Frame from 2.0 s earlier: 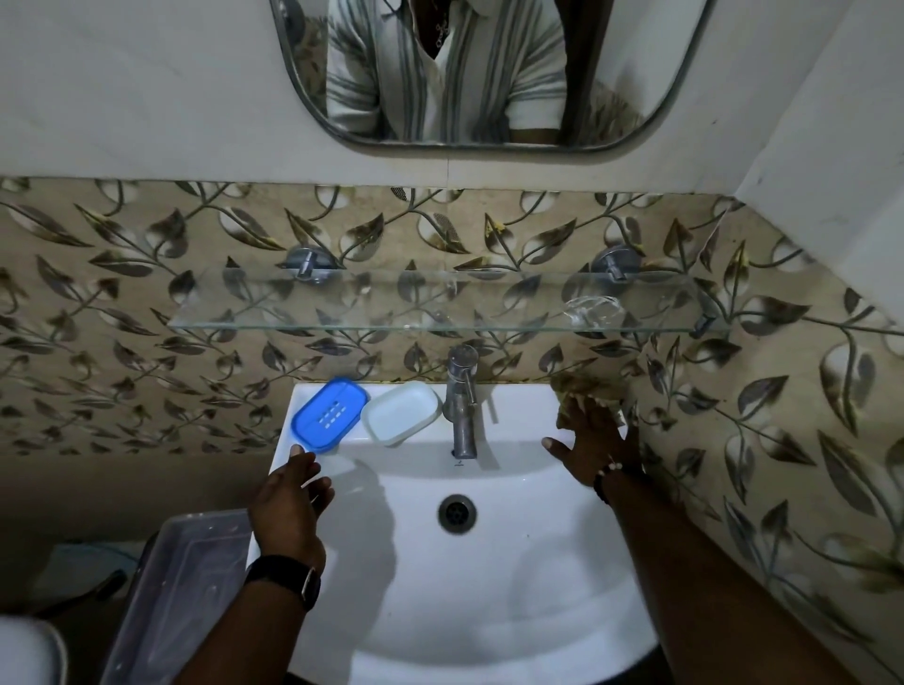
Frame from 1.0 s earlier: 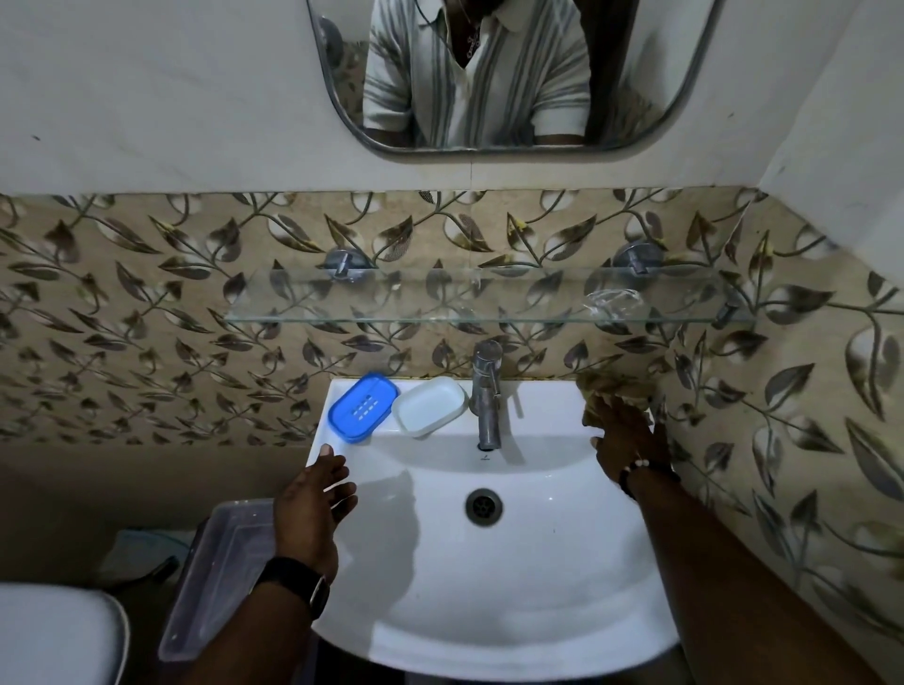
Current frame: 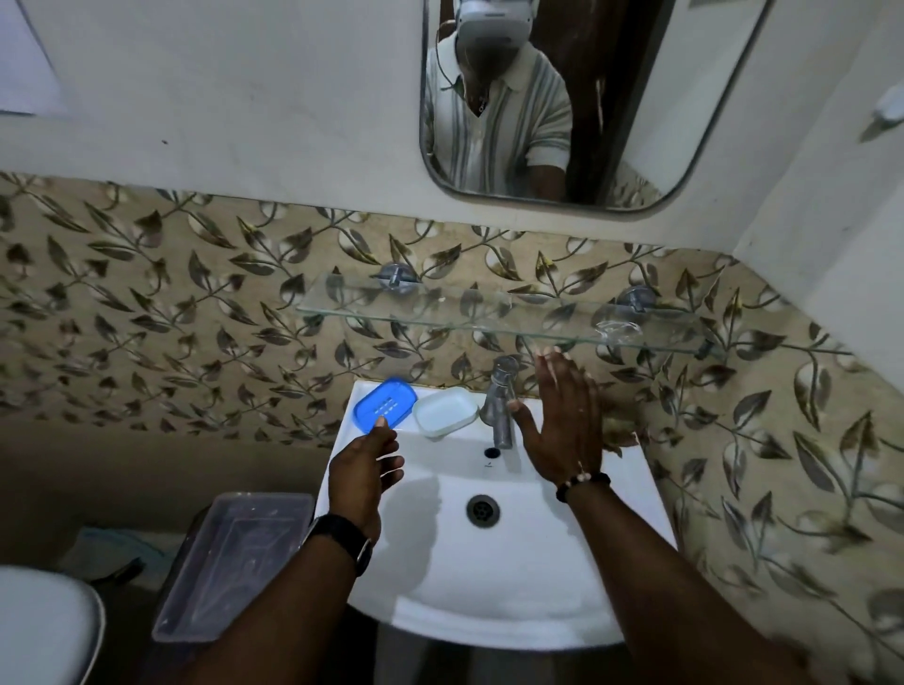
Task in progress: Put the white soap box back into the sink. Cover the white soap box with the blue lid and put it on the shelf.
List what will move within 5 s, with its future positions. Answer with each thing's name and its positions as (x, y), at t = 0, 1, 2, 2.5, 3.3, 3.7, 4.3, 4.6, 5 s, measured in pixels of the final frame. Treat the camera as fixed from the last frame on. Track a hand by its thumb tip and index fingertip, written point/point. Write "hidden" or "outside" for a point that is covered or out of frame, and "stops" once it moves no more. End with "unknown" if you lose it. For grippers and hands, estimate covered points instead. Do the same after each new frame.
white soap box: (446, 411) (448, 409) (399, 469) (391, 495) (408, 474) (441, 439) (486, 411) (479, 417) (509, 425)
blue slotted soap box lid: (384, 404) (384, 404) (384, 404) (375, 408) (417, 364) (493, 405) (512, 440) (501, 446) (510, 458)
left hand: (385, 422)/(397, 435) (432, 423)/(421, 423) (359, 470)/(368, 477) (344, 496)/(355, 505) (364, 478)/(372, 485) (410, 447)/(418, 443) (449, 452)/(450, 414) (471, 468)/(446, 420) (468, 462)/(460, 402)
right hand: (517, 398)/(541, 355) (447, 429)/(446, 433) (408, 413)/(405, 398) (386, 428)/(367, 395) (431, 369)/(432, 351) (527, 393)/(523, 392) (545, 439)/(549, 422) (534, 444)/(539, 432) (543, 461)/(560, 387)

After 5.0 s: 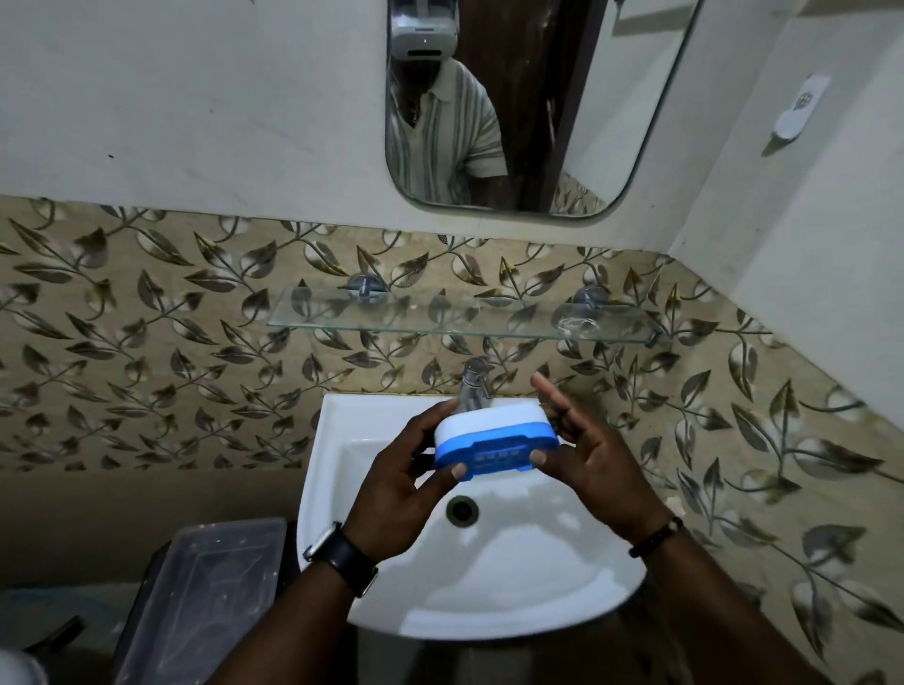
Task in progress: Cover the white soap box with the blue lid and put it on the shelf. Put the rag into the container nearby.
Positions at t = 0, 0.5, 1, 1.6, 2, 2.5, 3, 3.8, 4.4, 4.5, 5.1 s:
white soap box: (492, 421) (496, 420) (507, 311) (493, 296) (488, 304) (502, 300) (488, 299) stops
blue slotted soap box lid: (496, 452) (496, 440) (506, 333) (491, 316) (486, 325) (494, 324) (487, 322) stops
olive-brown rag: (582, 403) (582, 403) (582, 403) (582, 403) (582, 403) (582, 403) (579, 405) (576, 409) (582, 411) (587, 413) (522, 366)
left hand: (460, 459)/(448, 402) (463, 448)/(458, 392) (483, 337)/(481, 286) (469, 323)/(478, 282) (469, 325)/(473, 292) (504, 321)/(493, 275) (604, 410)/(604, 377) (556, 433)/(566, 402) (565, 423)/(578, 410) (564, 424)/(576, 413) (486, 364)/(494, 346)
right hand: (530, 450)/(538, 381) (530, 442)/(532, 397) (526, 327)/(533, 286) (505, 314)/(510, 272) (501, 323)/(504, 286) (511, 320)/(537, 265) (603, 402)/(648, 351) (565, 438)/(574, 406) (590, 437)/(584, 434) (592, 437)/(585, 432) (546, 374)/(543, 360)

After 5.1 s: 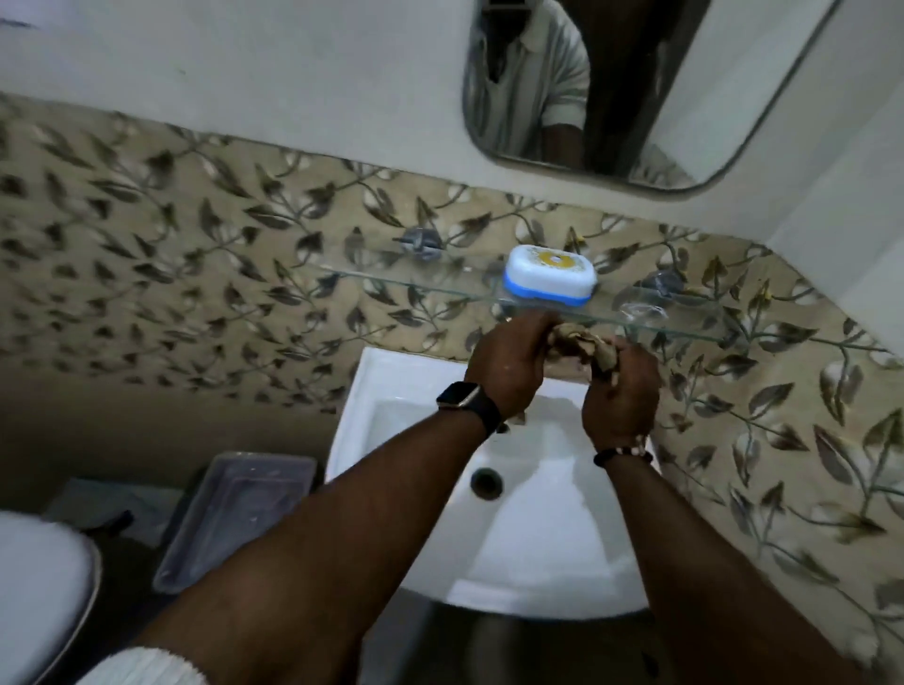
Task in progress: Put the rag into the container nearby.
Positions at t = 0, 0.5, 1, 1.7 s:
olive-brown rag: (582, 347) (260, 259) (201, 437) (231, 494)
left hand: (544, 339)/(556, 321) (197, 266)/(206, 259) (155, 447)/(187, 449) (225, 514)/(224, 503)
right hand: (606, 360)/(605, 345) (285, 262)/(285, 249) (199, 413)/(214, 399) (237, 456)/(237, 450)

